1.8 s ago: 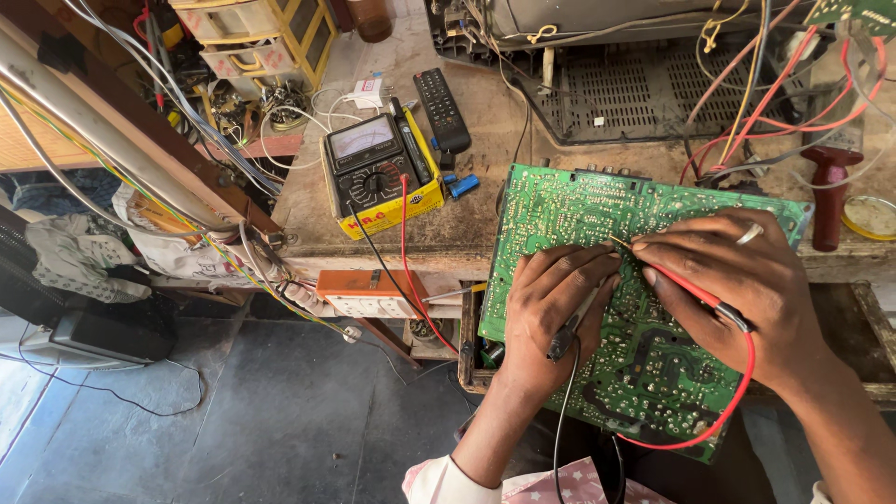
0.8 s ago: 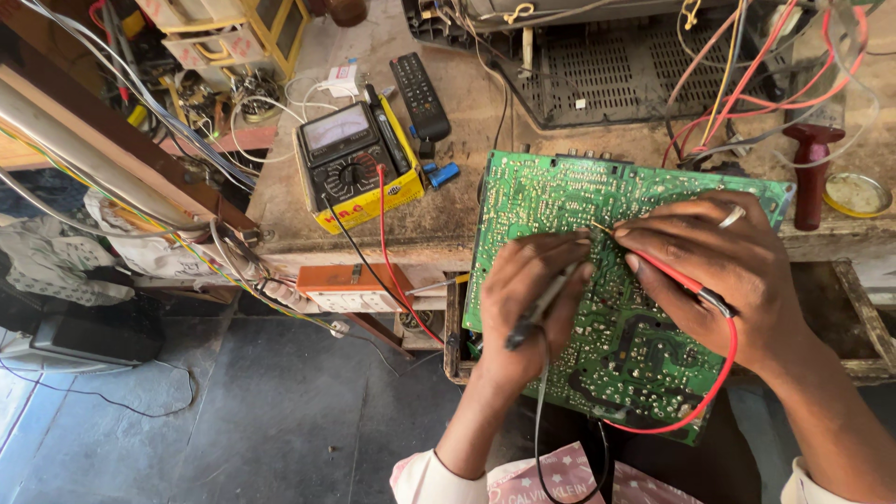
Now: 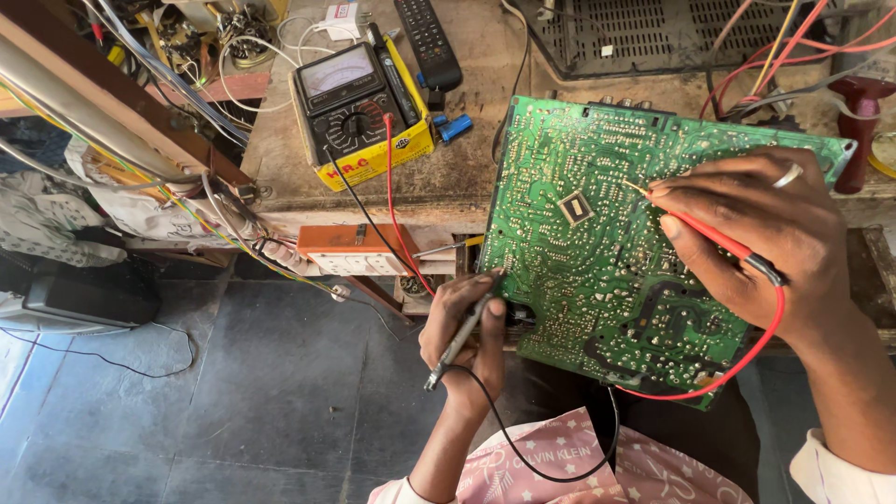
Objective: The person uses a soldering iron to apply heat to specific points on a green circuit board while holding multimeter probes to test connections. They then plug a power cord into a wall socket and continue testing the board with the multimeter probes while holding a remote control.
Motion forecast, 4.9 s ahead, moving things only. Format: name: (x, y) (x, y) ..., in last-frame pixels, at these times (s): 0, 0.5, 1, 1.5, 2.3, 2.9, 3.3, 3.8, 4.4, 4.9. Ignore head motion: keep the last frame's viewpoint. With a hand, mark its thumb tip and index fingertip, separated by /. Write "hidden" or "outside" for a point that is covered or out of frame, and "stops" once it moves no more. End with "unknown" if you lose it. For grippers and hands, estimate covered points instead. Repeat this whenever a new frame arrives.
red multimeter probe: (707, 231) (709, 239) (772, 378) (637, 454) (623, 460) (619, 445) (613, 447) (610, 446) (607, 460) (611, 463)
black multimeter probe: (461, 339) (468, 346) (466, 368) (517, 421) (494, 368) (503, 330) (501, 306) (503, 305) (503, 312) (498, 314)
left hand: (498, 297)/(484, 282) (506, 301)/(494, 288) (509, 328)/(497, 315) (561, 381)/(552, 368) (550, 361)/(543, 341) (553, 342)/(542, 321) (550, 328)/(543, 314) (550, 329)/(543, 315) (547, 336)/(544, 314) (544, 341)/(543, 317)
right hand: (666, 218)/(663, 199) (665, 218)/(657, 198) (726, 354)/(732, 320) (603, 416)/(614, 399) (588, 425)/(584, 405) (593, 443)/(579, 400) (588, 436)/(575, 403) (576, 426)/(568, 402) (576, 443)/(565, 411) (574, 441)/(566, 419)

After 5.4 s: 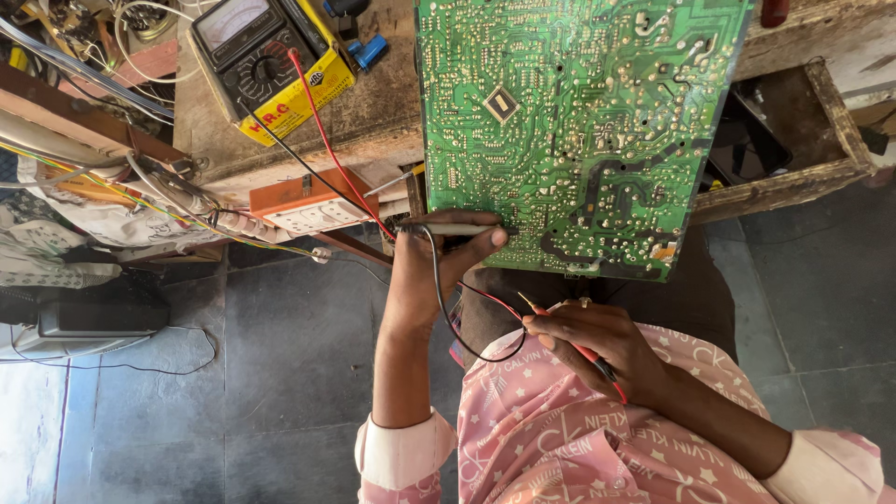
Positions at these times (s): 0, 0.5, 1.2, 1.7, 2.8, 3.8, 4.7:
red multimeter probe: (580, 349) (575, 345) (611, 271) (614, 261) (561, 346) hidden hidden
black multimeter probe: (452, 228) (461, 255) (456, 244) (457, 243) (456, 282) (515, 371) hidden
left hand: (502, 237)/(494, 221) (508, 255)/(503, 233) (503, 245)/(494, 225) (505, 247)/(496, 227) (501, 271)/(492, 252) (564, 350)/(562, 331) (568, 271)/(555, 265)
right hand: (549, 340)/(530, 317) (548, 340)/(525, 314) (594, 268)/(582, 245) (593, 253)/(578, 234) (568, 361)/(537, 319) (610, 396)/(582, 368) (589, 270)/(573, 270)

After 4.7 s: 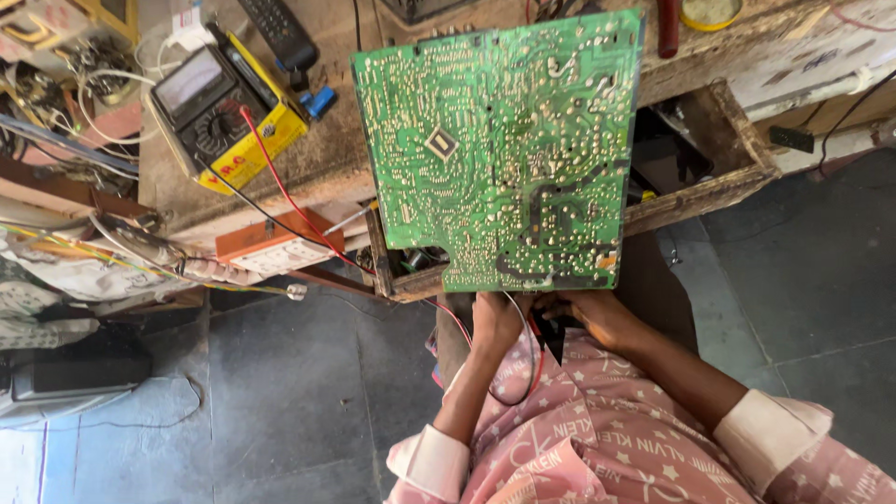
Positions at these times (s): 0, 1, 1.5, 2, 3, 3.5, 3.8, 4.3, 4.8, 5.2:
black multimeter probe: hidden (559, 329) (599, 316) hidden hidden hidden hidden hidden hidden hidden
black power cord with bare wire ends: hidden (641, 248) (649, 347) (647, 362) (714, 322) (796, 272) (838, 262) (837, 242) (835, 255) (841, 273)
left hand: (532, 286)/(522, 281) (576, 323)/(569, 297) (610, 376)/(607, 367) (616, 304)/(599, 274) (706, 244)/(736, 260) (833, 297)/(804, 300) (812, 247)/(822, 236) (823, 241)/(829, 217) (833, 235)/(839, 230) (835, 258)/(849, 238)
right hand: (555, 283)/(540, 284) (652, 278)/(666, 268) (636, 380)/(663, 391) (634, 424)/(643, 407) (731, 414)/(710, 400) (807, 251)/(800, 234) (852, 248)/(851, 220) (864, 244)/(857, 221) (871, 245)/(866, 228) (866, 264)/(843, 253)

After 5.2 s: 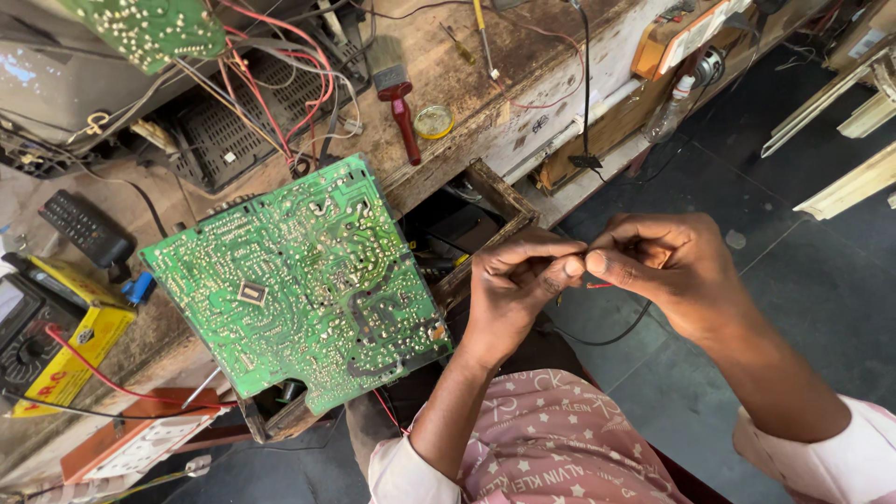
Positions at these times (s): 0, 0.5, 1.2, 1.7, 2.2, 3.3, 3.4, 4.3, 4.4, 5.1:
black power cord with bare wire ends: (588, 274) (610, 265) (711, 186) (740, 63) (725, 57) (715, 46) (716, 45) (710, 47) (710, 53) (666, 125)
left hand: (576, 267)/(579, 248) (596, 250)/(596, 237) (683, 172)/(686, 161) (612, 248)/(612, 227) (576, 297)/(581, 285) (582, 304)/(589, 292) (581, 303)/(590, 292) (583, 301)/(591, 292) (581, 302)/(590, 291) (583, 311)/(592, 300)
right hand: (598, 262)/(587, 257) (636, 264)/(617, 249) (729, 179)/(729, 158) (743, 47)/(748, 49) (730, 41)/(730, 49) (718, 26)/(720, 28) (716, 29)/(719, 28) (712, 29)/(714, 29) (713, 37)/(712, 36) (692, 46)/(736, 36)

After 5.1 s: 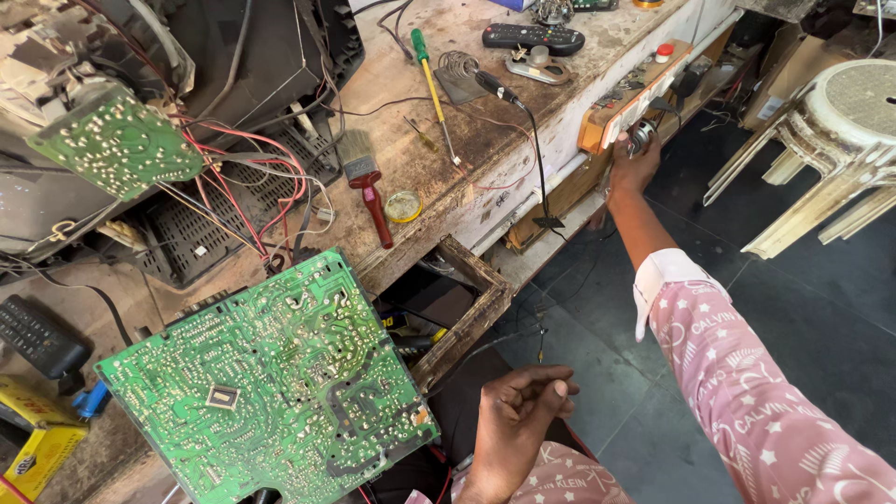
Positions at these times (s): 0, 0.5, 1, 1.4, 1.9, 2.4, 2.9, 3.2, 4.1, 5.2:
left hand: (562, 385)/(568, 372) (562, 392)/(567, 375) outside/(460, 484) outside outside outside outside outside outside outside
right hand: (616, 135)/(649, 126) (628, 136)/(647, 126) (583, 242)/(592, 214) outside outside outside outside outside outside outside

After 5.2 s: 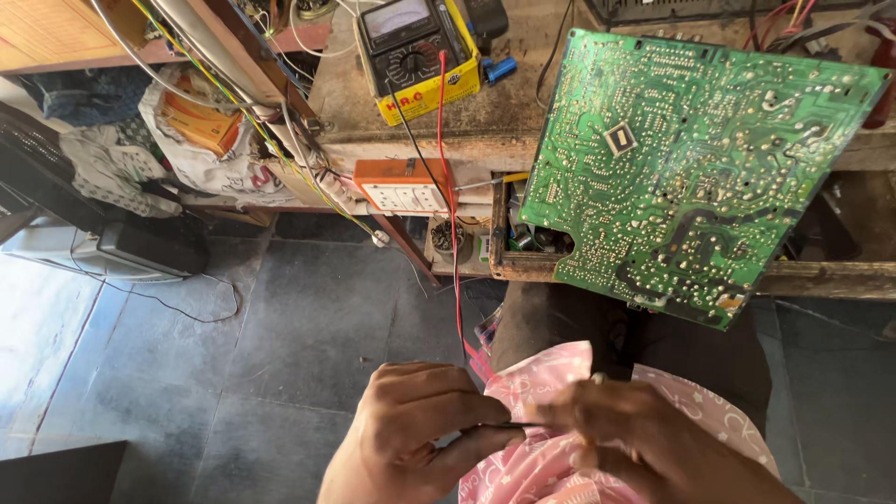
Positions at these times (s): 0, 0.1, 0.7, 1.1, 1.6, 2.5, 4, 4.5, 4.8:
red multimeter probe: hidden hidden (689, 431) hidden hidden (396, 169) hidden (536, 400) hidden
left hand: (523, 442)/(506, 416) (539, 459)/(523, 395) (449, 443)/(432, 428) (542, 418)/(553, 387) (405, 312)/(484, 278) outside (461, 251)/(471, 190) (482, 265)/(538, 205) (387, 57)/(414, 52)
right hand: (578, 459)/(546, 421) (575, 486)/(561, 464) outside/(851, 369) outside outside unknown

